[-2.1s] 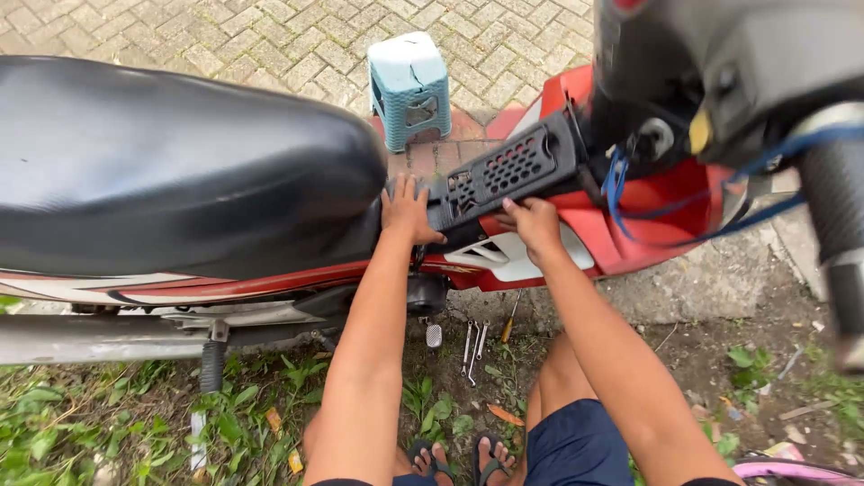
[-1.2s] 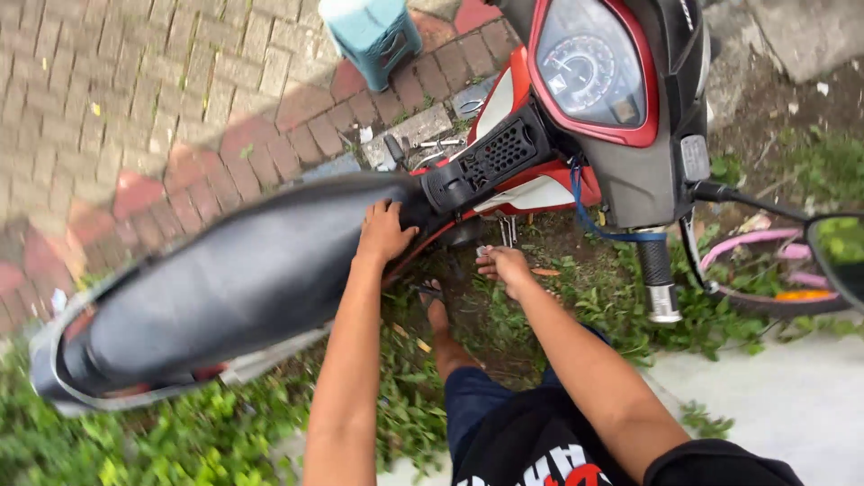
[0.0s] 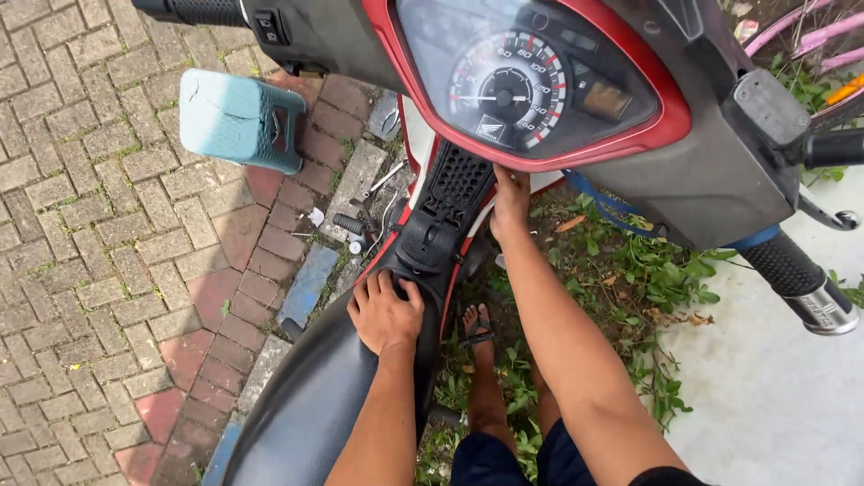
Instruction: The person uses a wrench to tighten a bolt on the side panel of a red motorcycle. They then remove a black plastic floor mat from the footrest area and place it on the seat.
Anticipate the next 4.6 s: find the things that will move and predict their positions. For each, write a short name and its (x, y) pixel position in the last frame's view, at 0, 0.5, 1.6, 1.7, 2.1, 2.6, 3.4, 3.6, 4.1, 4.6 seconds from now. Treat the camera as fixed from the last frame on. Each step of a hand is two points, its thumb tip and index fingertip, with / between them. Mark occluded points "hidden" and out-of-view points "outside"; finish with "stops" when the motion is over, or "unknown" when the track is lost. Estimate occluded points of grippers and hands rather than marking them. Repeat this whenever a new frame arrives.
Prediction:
right hand: (493, 158)/(511, 153) (518, 160)/(518, 164) (525, 160)/(536, 149) (523, 155)/(533, 144) (544, 157)/(533, 151) (423, 112)/(426, 82) (437, 105)/(437, 106) (435, 106)/(437, 102) (410, 92)/(410, 88) (415, 126)/(444, 105)

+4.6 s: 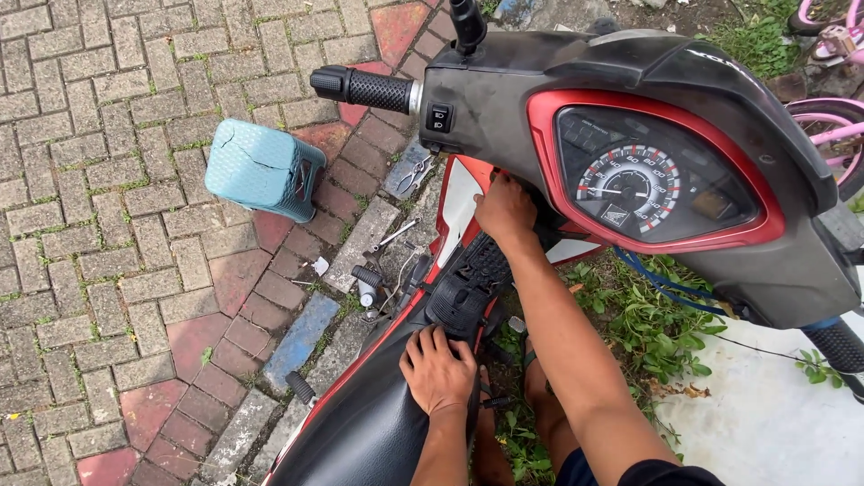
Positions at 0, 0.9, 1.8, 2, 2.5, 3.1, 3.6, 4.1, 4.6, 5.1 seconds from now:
right hand: (475, 196)/(501, 180) (477, 325)/(483, 315) (482, 329)/(480, 319) (487, 315)/(492, 313) (405, 292)/(412, 281) (409, 297)/(414, 284) (415, 290)/(413, 271) (418, 285)/(417, 276) (406, 281)/(412, 276) (508, 279)/(508, 274)

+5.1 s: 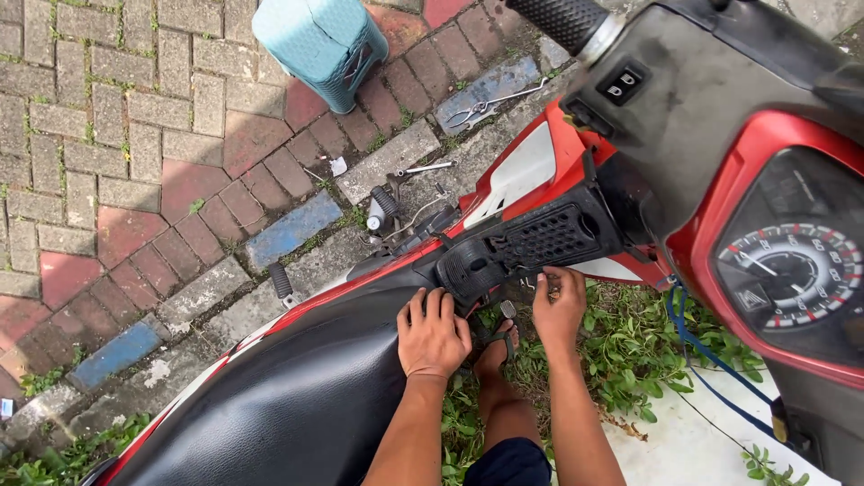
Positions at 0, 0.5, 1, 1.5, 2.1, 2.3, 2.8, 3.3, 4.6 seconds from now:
black perforated plastic mat (centre rack): (529, 243) (529, 243) (529, 243) (538, 233) (527, 249) (530, 243) (524, 228) (509, 220) (508, 216)
left hand: (452, 313)/(449, 298) (456, 319)/(454, 305) (511, 244)/(503, 240) (573, 143)/(577, 145) (576, 154)/(577, 155) (583, 151)/(579, 156) (533, 212)/(520, 206) (468, 248)/(475, 232) (429, 230)/(440, 232)
right hand: (544, 279)/(546, 273) (598, 315)/(601, 306) (669, 267)/(658, 263) (657, 249)/(652, 247) (644, 268)/(648, 265) (570, 278)/(579, 258) (488, 299)/(493, 286) (487, 297)/(488, 289) (479, 292)/(481, 280)

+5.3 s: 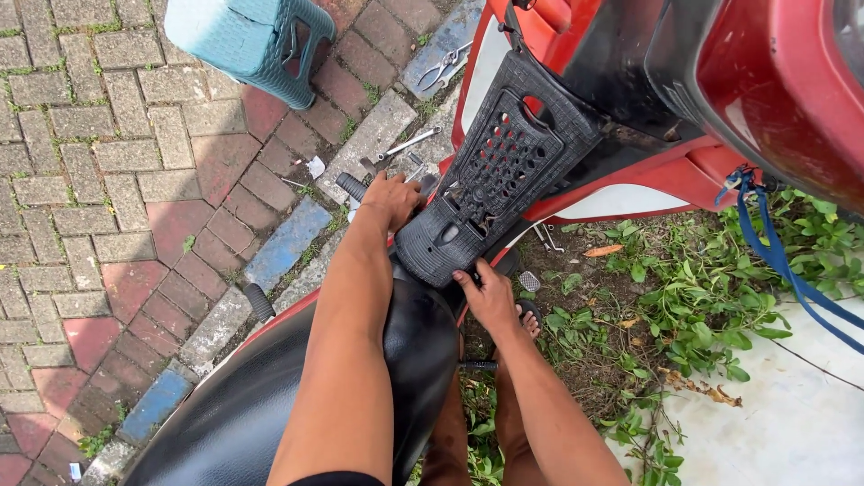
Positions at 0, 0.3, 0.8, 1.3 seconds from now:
black perforated plastic mat (centre rack): (493, 173) (496, 170) (497, 173) (435, 166)
right hand: (458, 273)/(466, 269) (459, 276)/(470, 279) (529, 202)/(576, 168) (445, 133)/(472, 104)

